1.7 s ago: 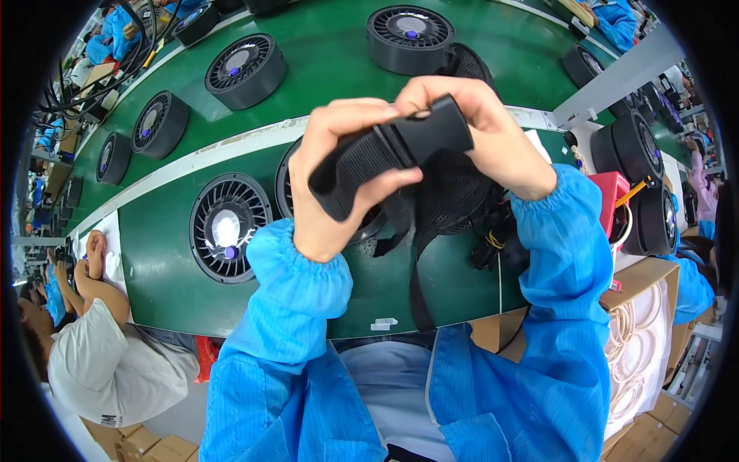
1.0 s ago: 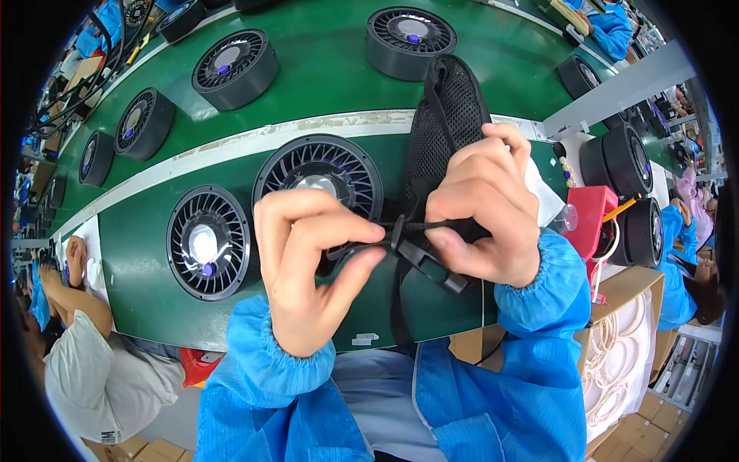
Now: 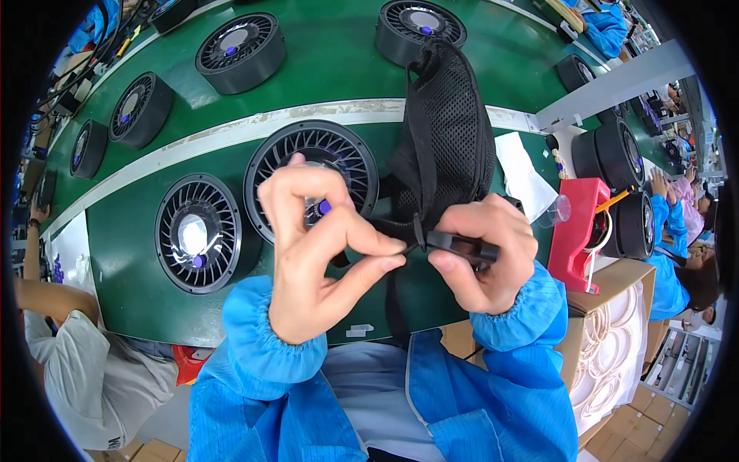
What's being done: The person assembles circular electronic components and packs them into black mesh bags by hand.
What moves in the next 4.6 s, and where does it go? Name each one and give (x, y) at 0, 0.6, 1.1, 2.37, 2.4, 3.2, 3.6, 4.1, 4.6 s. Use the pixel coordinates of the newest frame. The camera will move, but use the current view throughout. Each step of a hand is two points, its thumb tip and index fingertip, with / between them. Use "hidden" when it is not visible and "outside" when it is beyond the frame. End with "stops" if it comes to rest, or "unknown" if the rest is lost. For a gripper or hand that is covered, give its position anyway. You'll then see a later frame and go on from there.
round black fan with purple cap: (240, 53) (240, 53) (240, 53) (240, 53) (240, 53) (240, 53) (240, 53) (240, 53) (315, 37)
round black fan with purple cap: (420, 31) (420, 31) (420, 31) (420, 31) (420, 31) (420, 31) (420, 31) (420, 31) (475, 47)
left hand: (384, 247)/(372, 243) (390, 203)/(408, 171) (376, 177)/(389, 188) (440, 182)/(435, 183) (440, 181)/(436, 182) (439, 166)/(454, 152) (454, 162)/(457, 154) (443, 159)/(447, 146) (299, 40)/(282, 37)
right hand: (419, 257)/(439, 223) (431, 264)/(419, 241) (442, 242)/(461, 219) (487, 225)/(492, 199) (488, 227)/(494, 202) (504, 189)/(512, 190) (492, 167)/(498, 152) (478, 143)/(471, 129) (499, 42)/(508, 43)

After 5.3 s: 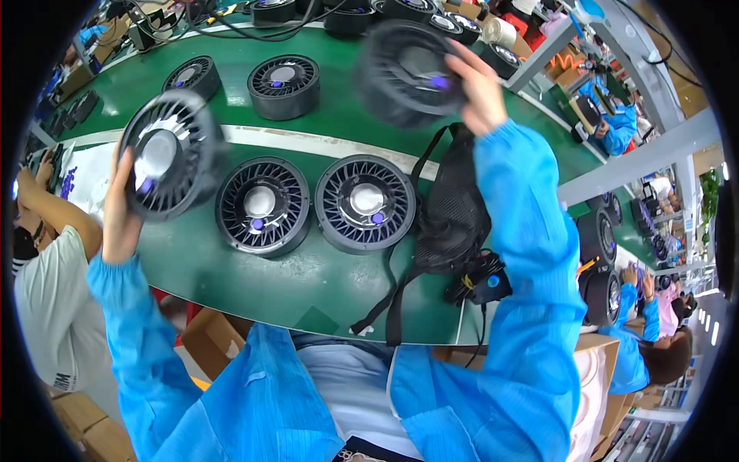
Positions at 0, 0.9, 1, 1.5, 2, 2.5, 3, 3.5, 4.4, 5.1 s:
black mesh bag with buckle strap: (453, 208) (453, 208) (453, 208) (468, 205) (455, 205) (444, 203) (420, 205) (419, 201) stops
round black fan with purple cap: (171, 156) (157, 225) stops
round black fan with purple cap: (410, 75) (213, 143) stops
left hand: (132, 145)/(139, 130) outside/(260, 432) (330, 413)/(319, 395) (394, 246)/(409, 241) (443, 202)/(460, 192) (447, 205)/(452, 195) (423, 171)/(429, 167) (408, 156)/(415, 152) (415, 158)/(420, 155) (407, 142)/(421, 142)
right hand: (452, 61)/(449, 43) (269, 135)/(258, 117) (347, 172)/(331, 159) (449, 241)/(449, 218) (479, 231)/(481, 216) (485, 217)/(487, 205) (467, 197)/(471, 191) (452, 174)/(458, 168) (446, 174)/(457, 164) (447, 165)/(453, 156)

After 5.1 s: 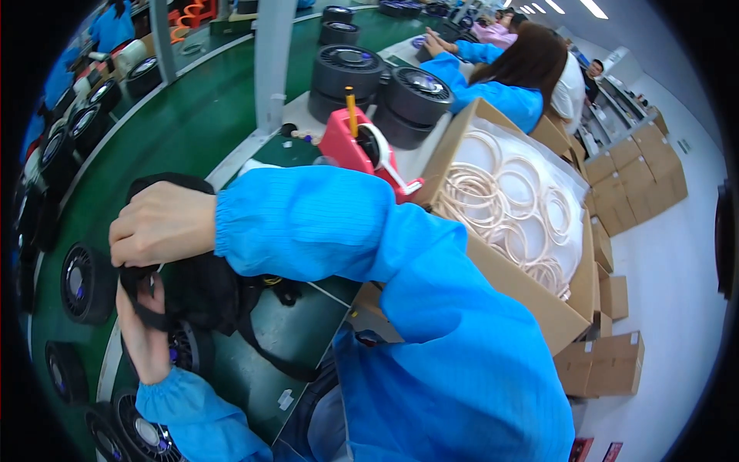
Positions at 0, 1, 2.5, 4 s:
black mesh bag with buckle strap: (194, 266) (198, 266) (176, 255) (198, 264)
left hand: (120, 277)/(127, 255) (126, 281)/(132, 263) (155, 261)/(152, 258) (149, 264)/(150, 262)
right hand: (135, 263)/(127, 254) (146, 270)/(142, 255) (170, 257)/(152, 229) (166, 262)/(162, 254)

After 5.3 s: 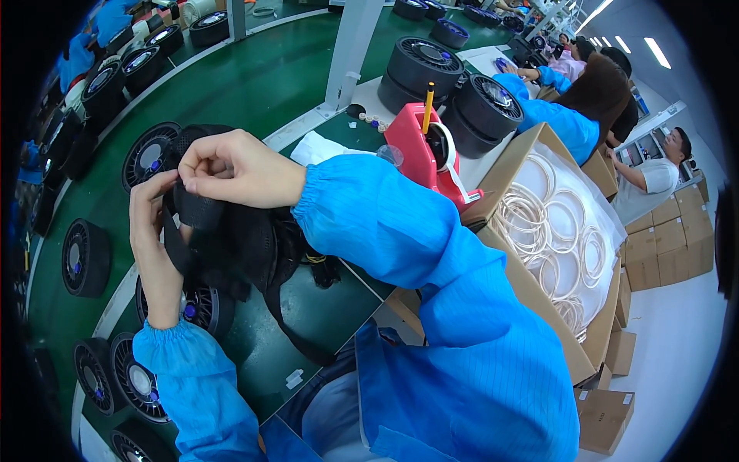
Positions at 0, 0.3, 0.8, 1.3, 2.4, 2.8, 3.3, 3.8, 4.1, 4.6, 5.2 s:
black mesh bag with buckle strap: (237, 219) (227, 223) (225, 217) (228, 215) (230, 212) (241, 207) (239, 207) (241, 205) (241, 205) (241, 206) (247, 206)
left hand: (187, 208)/(174, 188) (190, 207)/(178, 189) (197, 214)/(191, 182) (210, 205)/(194, 177) (197, 198)/(194, 174) (212, 184)/(193, 163) (210, 173)/(191, 154) (205, 183)/(188, 164) (204, 183)/(187, 163) (207, 169)/(196, 147) (176, 160)/(191, 156)
right hand: (187, 186)/(189, 187) (193, 197)/(197, 183) (211, 181)/(225, 174) (214, 182)/(232, 178) (218, 182)/(223, 174) (226, 162)/(239, 164) (219, 137)/(232, 151) (226, 152)/(238, 154) (226, 159)/(234, 151) (219, 145)/(233, 154) (212, 181)/(209, 148)

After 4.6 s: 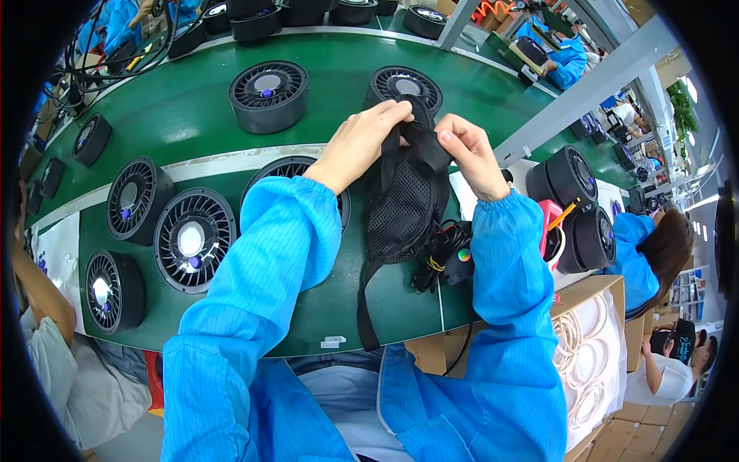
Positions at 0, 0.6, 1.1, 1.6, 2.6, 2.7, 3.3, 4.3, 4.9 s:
left hand: (397, 137)/(404, 114) (378, 109)/(386, 115) (347, 85)/(359, 91) (354, 91)/(374, 106) (389, 129)/(384, 113) (387, 123)/(381, 110) (381, 114)/(385, 112) (391, 100)/(389, 108) (397, 81)/(395, 78)
right hand: (434, 132)/(434, 146) (397, 148)/(412, 123) (396, 134)/(412, 118) (399, 129)/(409, 111) (412, 128)/(410, 98) (406, 131)/(405, 101) (393, 126)/(392, 100) (410, 103)/(404, 91) (414, 99)/(413, 73)

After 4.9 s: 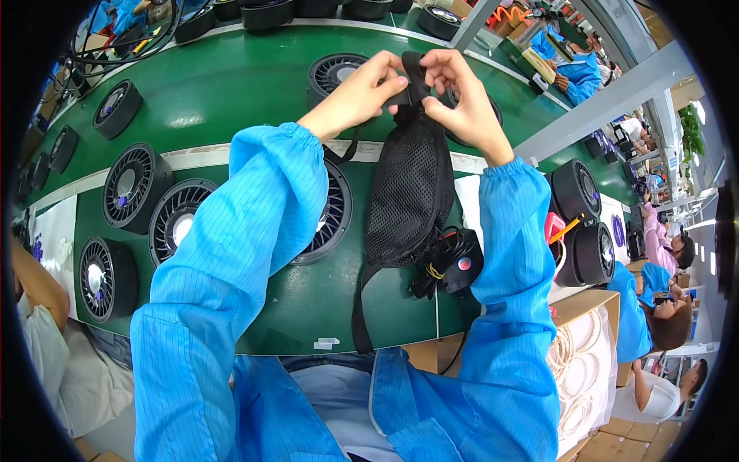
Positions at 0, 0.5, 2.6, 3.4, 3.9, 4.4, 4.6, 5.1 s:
black mesh bag with buckle strap: (411, 185) (411, 183) (372, 178) (401, 175) (432, 133) (427, 187) (401, 176) (386, 225)
round black fan with purple cap: (479, 115) (479, 115) (451, 114) (425, 20) (121, 173) (113, 179) stops
round black fan with purple cap: (339, 83) (339, 83) (339, 83) (339, 83) (339, 83) (339, 83) (368, 72) (206, 127)
left hand: (408, 80)/(407, 76) (410, 100)/(405, 81) (337, 135)/(356, 99) (397, 125)/(404, 101) (403, 134)/(407, 104) (379, 123)/(372, 98) (376, 115)/(367, 98) (386, 120)/(376, 96)
right hand: (425, 100)/(426, 73) (410, 86)/(410, 72) (471, 115)/(477, 111) outside (139, 117)/(142, 112) (415, 74)/(425, 75) (425, 70)/(424, 75) (240, 87)/(250, 82)

